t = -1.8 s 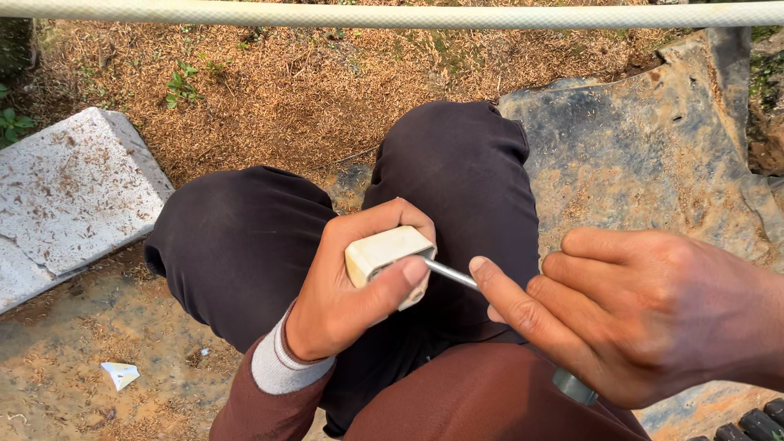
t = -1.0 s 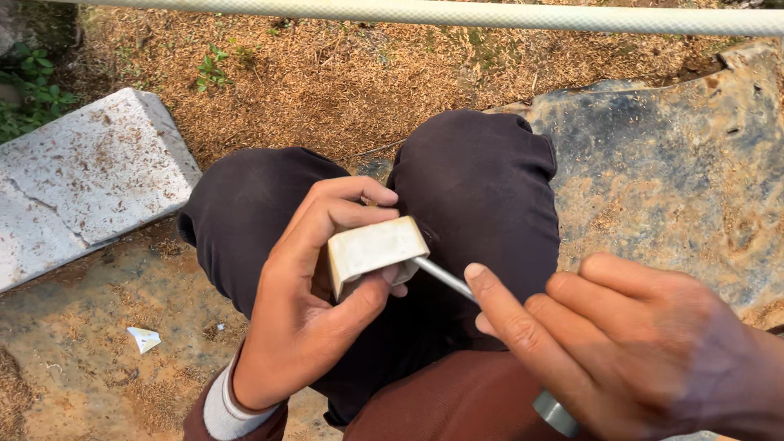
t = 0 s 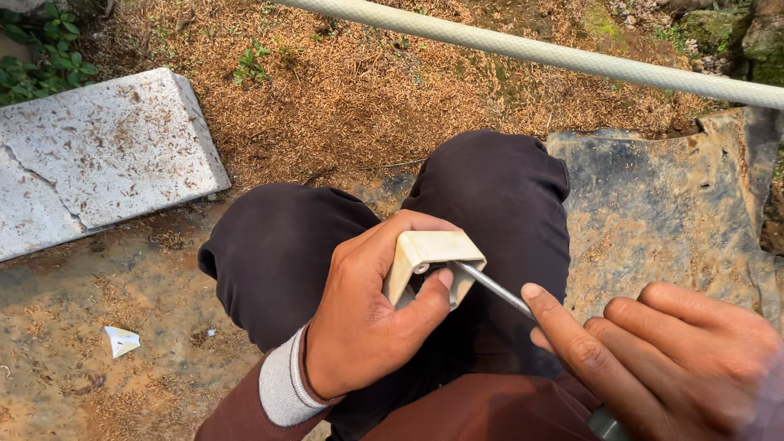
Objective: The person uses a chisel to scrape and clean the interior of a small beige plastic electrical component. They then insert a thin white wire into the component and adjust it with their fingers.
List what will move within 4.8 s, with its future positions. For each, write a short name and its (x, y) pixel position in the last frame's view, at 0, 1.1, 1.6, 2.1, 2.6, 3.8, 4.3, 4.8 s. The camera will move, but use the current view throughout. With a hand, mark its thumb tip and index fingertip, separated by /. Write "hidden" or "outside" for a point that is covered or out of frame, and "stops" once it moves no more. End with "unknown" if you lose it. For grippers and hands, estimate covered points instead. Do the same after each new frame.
beige plastic electrical switch housing: (434, 260) (427, 280) (424, 277) (423, 285) (431, 300) (446, 282) (436, 274) (426, 265)
metal chisel-like tool with socket end: (527, 310) (512, 315) (503, 314) (521, 338) (536, 372) (485, 343) (479, 329) (558, 380)
left hand: (444, 277)/(456, 242) (437, 292)/(448, 257) (431, 291)/(448, 255) (432, 296)/(450, 263) (436, 314)/(461, 268) (460, 293)/(457, 243) (449, 279)/(448, 239) (434, 269)/(444, 230)
right hand: (570, 355)/(545, 304) (593, 358)/(531, 309) (564, 360)/(524, 315) (585, 380)/(546, 347) (566, 423)/(550, 386) (542, 403)/(507, 348) (541, 415)/(509, 333) (571, 428)/(566, 367)

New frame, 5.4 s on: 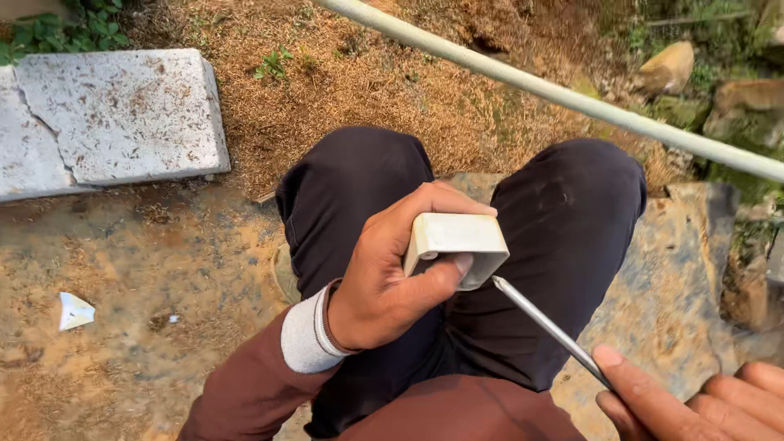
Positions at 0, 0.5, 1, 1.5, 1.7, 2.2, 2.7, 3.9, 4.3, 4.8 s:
beige plastic electrical switch housing: (457, 246) (479, 262) (482, 265) (474, 264) (470, 263) (447, 255) (439, 261) (436, 259) (446, 254) (456, 247)
metal chisel-like tool with socket end: (588, 363) (573, 326) (574, 323) (563, 312) (555, 310) (534, 317) (553, 341) hidden (565, 202) (487, 188)
left hand: (462, 263)/(480, 224) (477, 284)/(501, 248) (481, 287)/(508, 248) (471, 287)/(499, 242) (468, 284)/(493, 237) (451, 268)/(468, 231) (450, 271)/(466, 234) (442, 267)/(462, 216) (438, 259)/(442, 177) (442, 263)/(440, 156)
right hand: (599, 388)/(602, 350) (586, 359)/(579, 309) (595, 366)/(584, 307) (591, 368)/(568, 299) (587, 375)/(561, 296) (562, 376)/(557, 319) (571, 381)/(565, 347) unknown

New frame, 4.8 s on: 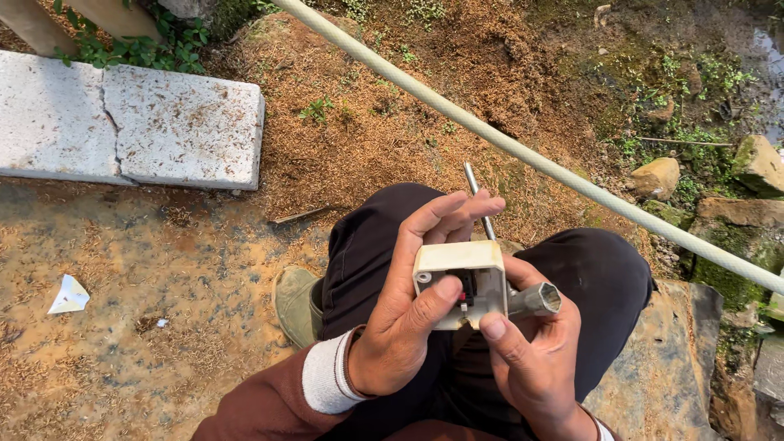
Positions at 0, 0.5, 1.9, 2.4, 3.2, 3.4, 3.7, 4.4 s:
beige plastic electrical switch housing: (461, 282) (492, 276) (459, 264) (459, 272) (453, 273) (453, 276) (446, 280) (452, 293)
metal chisel-like tool with socket end: (492, 239) (494, 217) (539, 321) (526, 333) (527, 330) (528, 328) (526, 328) (537, 338)
left hand: (452, 283)/(459, 200) (491, 305)/(501, 222) (487, 281)/(472, 232) (480, 288)/(478, 239) (475, 285)/(465, 246) (477, 287)/(467, 249) (472, 297)/(465, 256) (475, 311)/(476, 269)
right hand: (492, 322)/(485, 257) (513, 306)/(507, 258) (572, 385)/(552, 331) (587, 392)/(545, 353) (552, 391)/(540, 326) (552, 389)/(541, 320) (560, 395)/(542, 332) (575, 380)/(560, 339)

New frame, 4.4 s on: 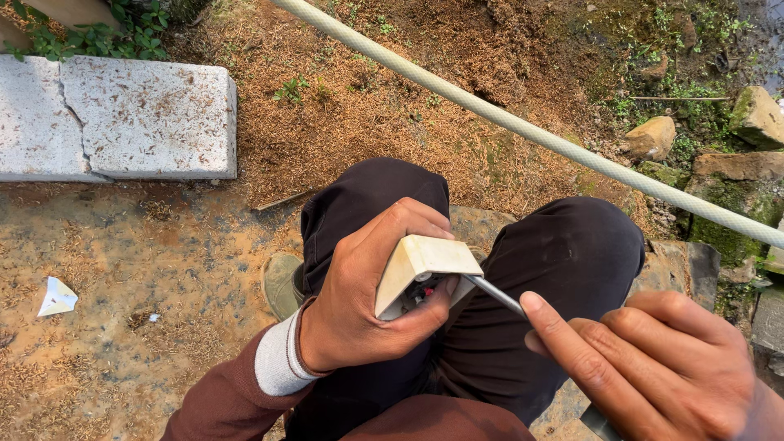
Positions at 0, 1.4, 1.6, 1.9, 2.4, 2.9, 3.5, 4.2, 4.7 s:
beige plastic electrical switch housing: (426, 269) (411, 283) (405, 284) (405, 282) (373, 280) (346, 280) (394, 278) (408, 270) (395, 269)
metal chisel-like tool with socket end: (519, 310) (516, 330) (508, 333) (503, 339) (475, 382) (484, 412) (496, 345) (494, 329) (470, 315)
left hand: (452, 286)/(449, 242) (424, 294)/(433, 253) (419, 292)/(428, 252) (419, 289)/(428, 249) (388, 288)/(396, 255) (364, 284)/(370, 249) (407, 282)/(413, 248) (421, 272)/(425, 238) (408, 269)/(413, 237)
right hand: (559, 350)/(542, 309) (532, 355)/(534, 316) (527, 360)/(524, 318) (519, 375)/(516, 328) (492, 422)/(498, 367) (490, 436)/(507, 394) (497, 381)/(502, 329) (507, 358)/(518, 340) (482, 363)/(498, 328)

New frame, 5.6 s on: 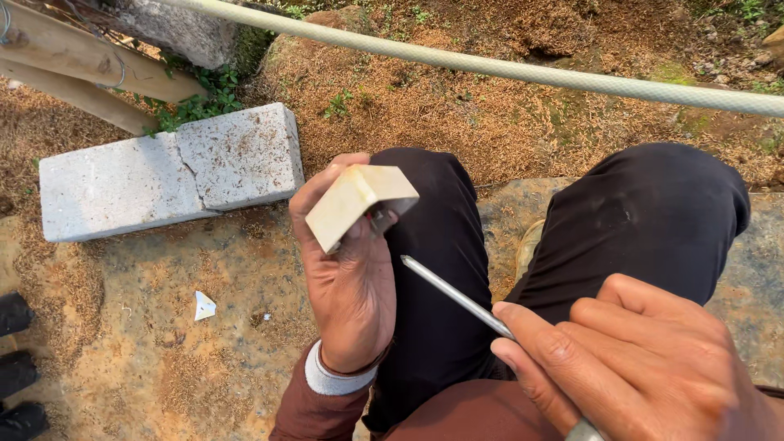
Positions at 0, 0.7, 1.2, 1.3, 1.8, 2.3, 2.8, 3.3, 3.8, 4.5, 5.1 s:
beige plastic electrical switch housing: (360, 205) (356, 241) (377, 255) (382, 260) (395, 267) (406, 278) (403, 276) (403, 284) (405, 293) (402, 282) (407, 283)
metal chisel-like tool with socket end: (502, 330) (480, 306) (479, 301) (484, 303) (500, 307) (517, 313) (507, 312) (509, 322) (508, 329) (522, 363) (487, 350)
left hand: (351, 216)/(335, 174) (351, 250)/(326, 219) (400, 255)/(371, 211) (407, 258)/(378, 217) (419, 265)/(411, 231) (434, 276)/(431, 241) (428, 280)/(425, 238) (404, 292)/(423, 243) (409, 296)/(424, 257) (402, 285)/(407, 244) (408, 284)/(410, 247)
right hand: (518, 350)/(524, 312) (480, 314)/(485, 287) (483, 308)/(483, 280) (489, 310)/(488, 281) (509, 330)/(506, 285) (529, 340)/(525, 295) (523, 335)/(518, 290) (524, 350)/(515, 304) (527, 359)/(518, 315) (527, 394)/(521, 337) (500, 385)/(502, 335)

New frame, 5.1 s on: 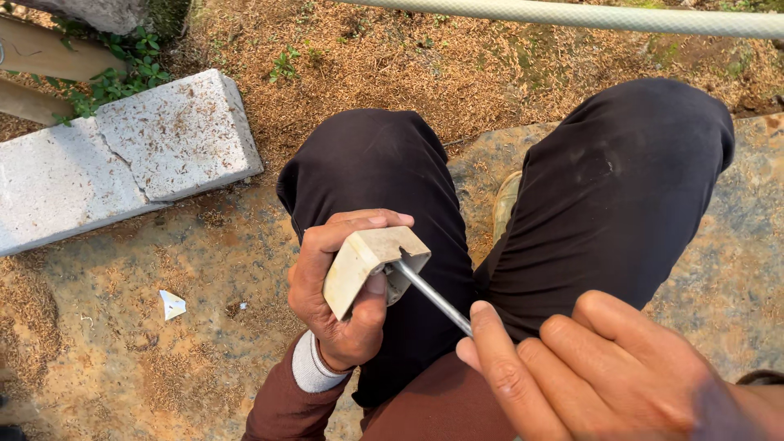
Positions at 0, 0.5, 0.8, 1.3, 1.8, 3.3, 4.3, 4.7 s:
beige plastic electrical switch housing: (375, 266) (380, 267) (372, 262) (358, 262) (358, 267) (375, 261) (376, 253) (384, 258)
metal chisel-like tool with socket end: (468, 328) (463, 317) (450, 306) (486, 328) (469, 316) (478, 323) (473, 334) (466, 331)
left hand: (376, 266)/(373, 225) (381, 265)/(376, 225) (376, 258)/(370, 219) (353, 262)/(354, 223) (355, 268)/(359, 234) (380, 267)/(376, 222) (385, 260)/(376, 208) (396, 269)/(378, 211)
right hand: (485, 362)/(483, 310) (485, 373)/(485, 317) (483, 359)/(480, 302) (500, 359)/(504, 312) (478, 350)/(482, 298) (490, 363)/(493, 310) (484, 383)/(490, 319) (473, 378)/(477, 315)

